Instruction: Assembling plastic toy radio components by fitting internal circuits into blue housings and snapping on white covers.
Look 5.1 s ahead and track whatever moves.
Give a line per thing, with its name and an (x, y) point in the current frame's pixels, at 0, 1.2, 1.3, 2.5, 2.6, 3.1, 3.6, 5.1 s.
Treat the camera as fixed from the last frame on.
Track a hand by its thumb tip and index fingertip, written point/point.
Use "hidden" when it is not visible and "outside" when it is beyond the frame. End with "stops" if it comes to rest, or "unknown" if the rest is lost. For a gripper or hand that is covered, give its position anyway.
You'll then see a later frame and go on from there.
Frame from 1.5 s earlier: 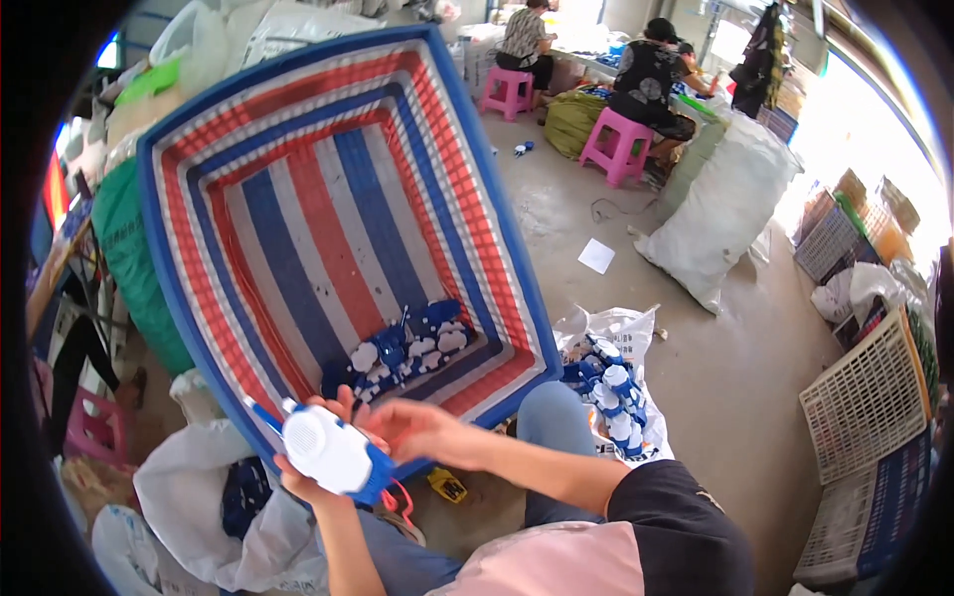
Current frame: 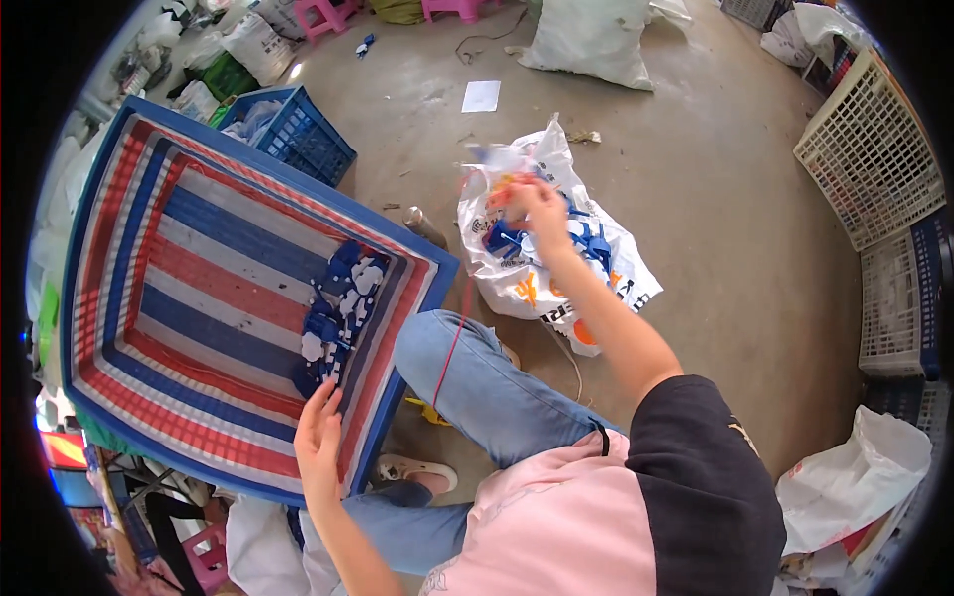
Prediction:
blue and white toy walkie-talkie: (510, 170) (543, 232) (543, 232) hidden hidden hidden hidden hidden
yellow battery tester with red wires: (514, 191) (577, 236) (579, 235) (245, 354) (257, 304) (287, 285) (284, 292) (289, 439)
blue and white toy walkie-talkie: hidden hidden hidden hidden hidden (320, 380) (313, 380) (277, 434)
left hand: (333, 414)/(326, 385) (315, 438)/(306, 419) (315, 438)/(306, 419) (333, 467)/(316, 444) (313, 455)/(300, 436) (320, 393)/(312, 399) (320, 384)/(314, 390) (246, 431)/(268, 414)
right hand: (516, 187)/(511, 179) (580, 227)/(574, 231) (583, 227)/(577, 230) (253, 337)/(250, 334) (266, 301)/(265, 300) (286, 280)/(286, 275) (285, 289)/(284, 276) (304, 442)/(278, 424)

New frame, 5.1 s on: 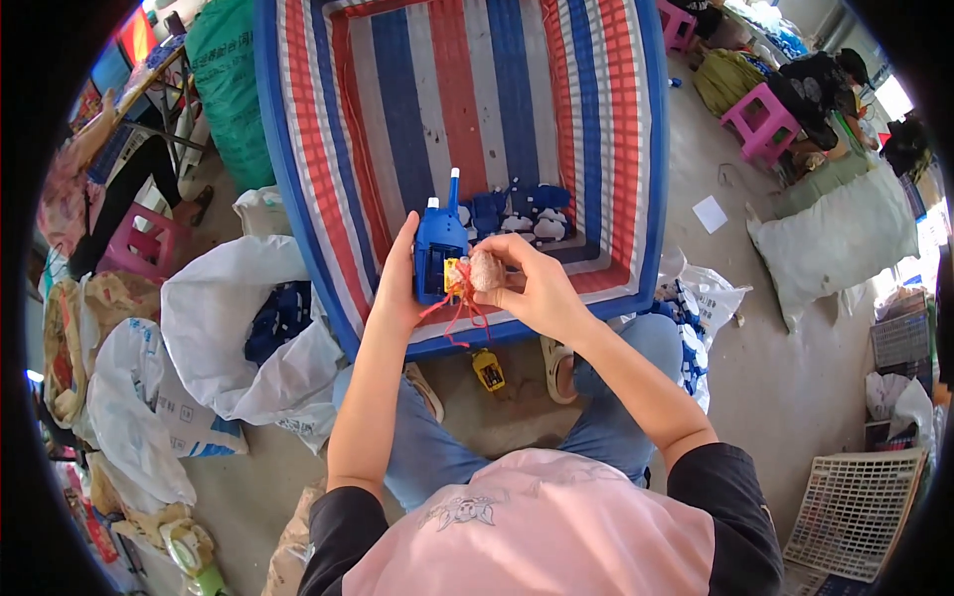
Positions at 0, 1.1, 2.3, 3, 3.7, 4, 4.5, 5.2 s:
yellow battery tester with red wires: (471, 274) (520, 249) hidden hidden hidden hidden hidden (475, 308)
blue and white toy walkie-talkie: (440, 250) (479, 238) (476, 274) (480, 310) (489, 308) (484, 317) (469, 264) (443, 260)
left hand: (413, 212)/(454, 228) (413, 220)/(454, 210) (425, 253)/(475, 236) (448, 280)/(484, 268) (477, 299)/(493, 268) (457, 292)/(490, 273) (421, 236)/(464, 225) (378, 240)/(448, 210)
right hand: (483, 292)/(480, 252) (513, 259)/(517, 230) (530, 260)/(533, 236) (492, 245)/(490, 245) (495, 249)/(498, 251) (501, 250)/(495, 251) (474, 297)/(493, 248) (499, 286)/(487, 268)

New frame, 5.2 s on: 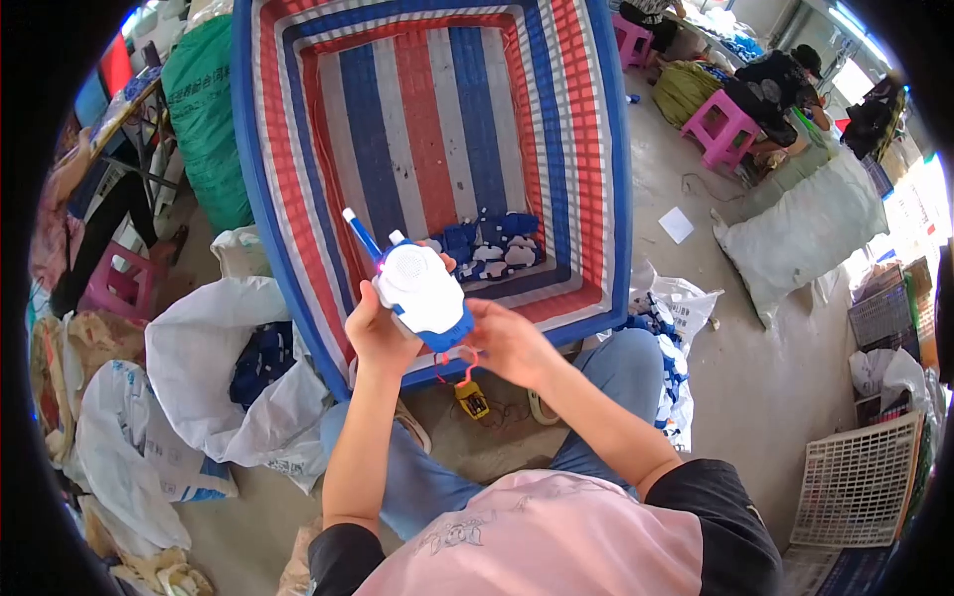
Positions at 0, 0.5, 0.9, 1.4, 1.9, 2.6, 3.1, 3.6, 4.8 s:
yellow battery tester with red wires: (456, 340) (446, 302) (441, 301) (448, 344) (447, 350) (436, 354) (440, 392) (505, 317) (450, 297)
blue and white toy walkie-talkie: (422, 295) (427, 283) (416, 286) (444, 300) (465, 312) (438, 307) (394, 335) hidden hidden
left hand: (360, 280)/(424, 247) (402, 267)/(432, 262) (384, 262)/(409, 239) (383, 305)/(434, 246) (424, 312)/(454, 268) (378, 311)/(432, 250) (320, 371)/(351, 297) (266, 333)/(232, 303) (368, 289)/(375, 283)
right hand: (478, 317)/(464, 300) (447, 320)/(455, 281) (446, 316)/(453, 277) (478, 317)/(452, 301) (521, 296)/(490, 277) (524, 298)/(512, 263) (437, 366)/(409, 369) (506, 323)/(496, 327) (465, 301)/(451, 283)

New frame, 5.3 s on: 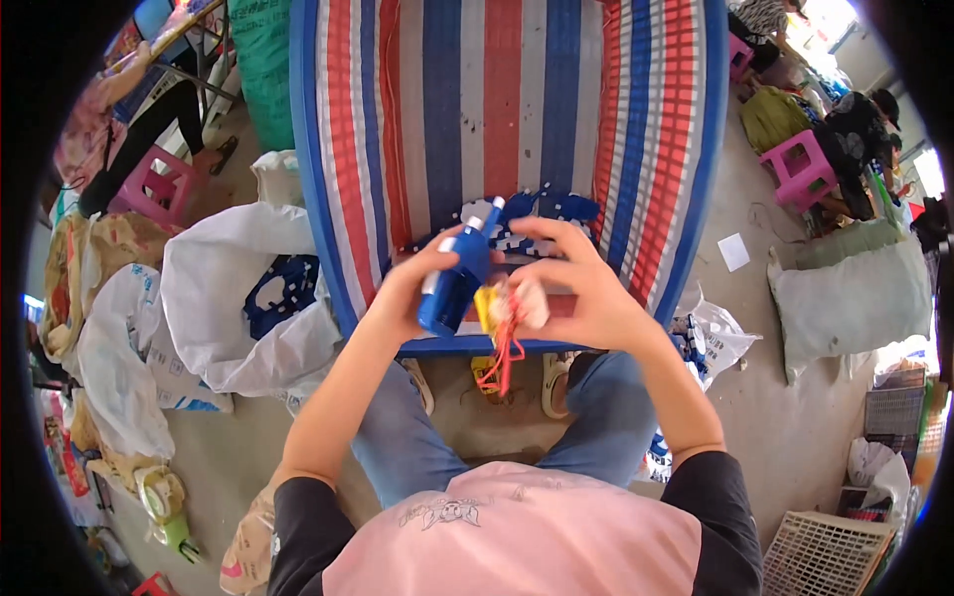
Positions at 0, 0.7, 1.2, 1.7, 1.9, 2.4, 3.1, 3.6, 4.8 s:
yellow battery tester with red wires: (510, 305) (466, 287) (452, 285) (473, 324) (436, 327) (441, 325) (459, 330) (469, 277) (562, 240)
blue and white toy walkie-talkie: (455, 279) (454, 259) (442, 257) (479, 262) (464, 275) (474, 287) (410, 274) (206, 265) (256, 316)
left hand: (454, 253)/(484, 227) (440, 228)/(462, 221) (413, 228)/(435, 217) (385, 267)/(477, 212) (384, 271)/(466, 223) (424, 284)/(464, 250) (351, 266)/(434, 213) (185, 284)/(174, 256) (445, 300)/(457, 267)
right hand: (526, 326)/(517, 283) (471, 304)/(476, 260) (453, 302)/(461, 258) (514, 280)/(479, 263) (495, 305)/(479, 273) (545, 288)/(517, 273) (467, 306)/(441, 272) (471, 290)/(477, 283) (565, 231)/(563, 242)

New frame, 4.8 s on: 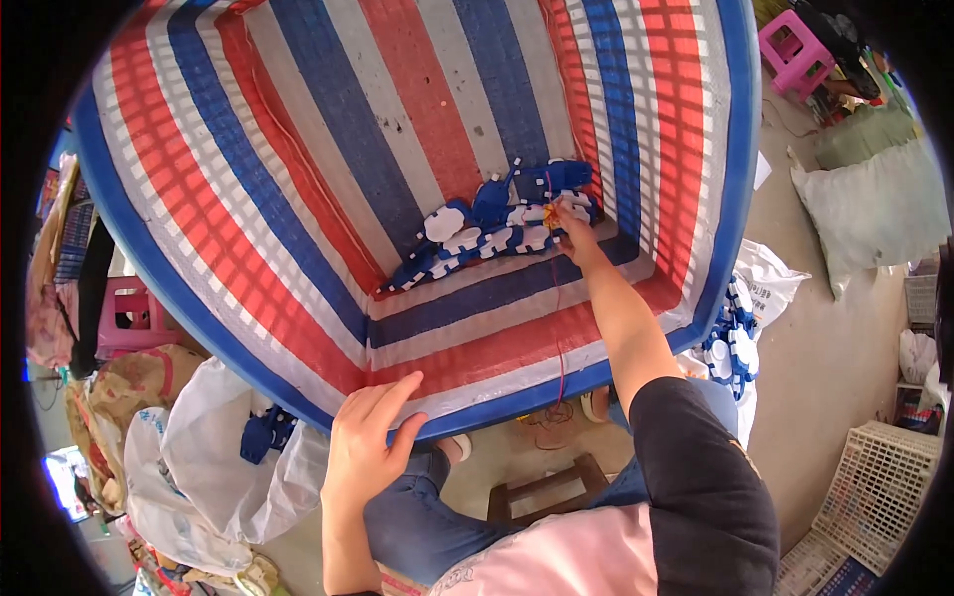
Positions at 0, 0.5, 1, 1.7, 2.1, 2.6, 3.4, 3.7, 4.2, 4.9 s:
yellow battery tester with red wires: (556, 216) (463, 231) (457, 397) (414, 404) (455, 371) (443, 499) (421, 539) (424, 533) (415, 501) (402, 449)
blue and white toy walkie-talkie: (574, 209) (442, 294) (391, 383) (387, 359) (401, 372) (450, 457) (468, 538) (473, 523) (377, 504) (373, 413)
left hand: (421, 420)/(417, 380) (438, 398)/(394, 327) (320, 349)/(397, 329) (349, 353)/(384, 323) (309, 383)/(358, 315) (358, 541)/(427, 385) (402, 547)/(470, 457) (423, 547)/(478, 452) (285, 529)/(368, 405) (324, 392)/(381, 358)
right hand: (555, 206)/(558, 216) (476, 233)/(473, 234) (488, 425)/(460, 342) (440, 412)/(412, 387) (453, 398)/(442, 344) (483, 458)/(449, 424) (430, 484)/(445, 467) (442, 456)/(460, 438) (465, 417)/(451, 394) (424, 452)/(402, 432)

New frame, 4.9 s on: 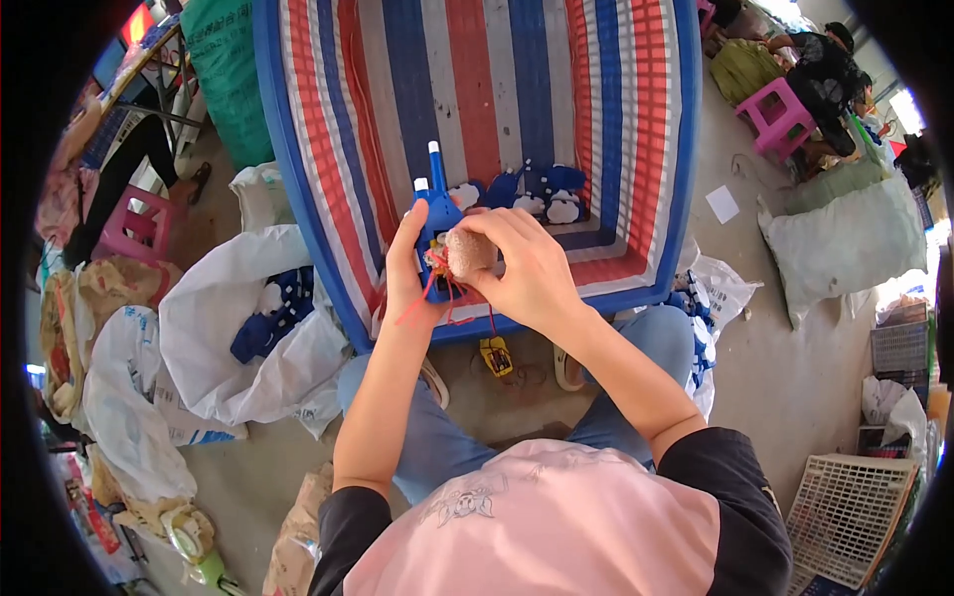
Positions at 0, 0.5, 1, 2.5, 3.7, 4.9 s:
yellow battery tester with red wires: (459, 253) (443, 269) (443, 277) (455, 289) (522, 233) (517, 202)
blue and white toy walkie-talkie: (438, 235) (431, 239) (432, 242) (491, 256) (207, 310) hidden
left hand: (416, 202)/(456, 199) (401, 210)/(460, 197) (407, 208)/(460, 199) (444, 254)/(472, 225) (201, 328)/(171, 313) (528, 261)/(478, 159)
right hand: (469, 268)/(472, 226) (466, 277)/(451, 246) (462, 288)/(451, 253) (551, 262)/(522, 246) (521, 243)/(524, 218) (552, 190)/(531, 178)

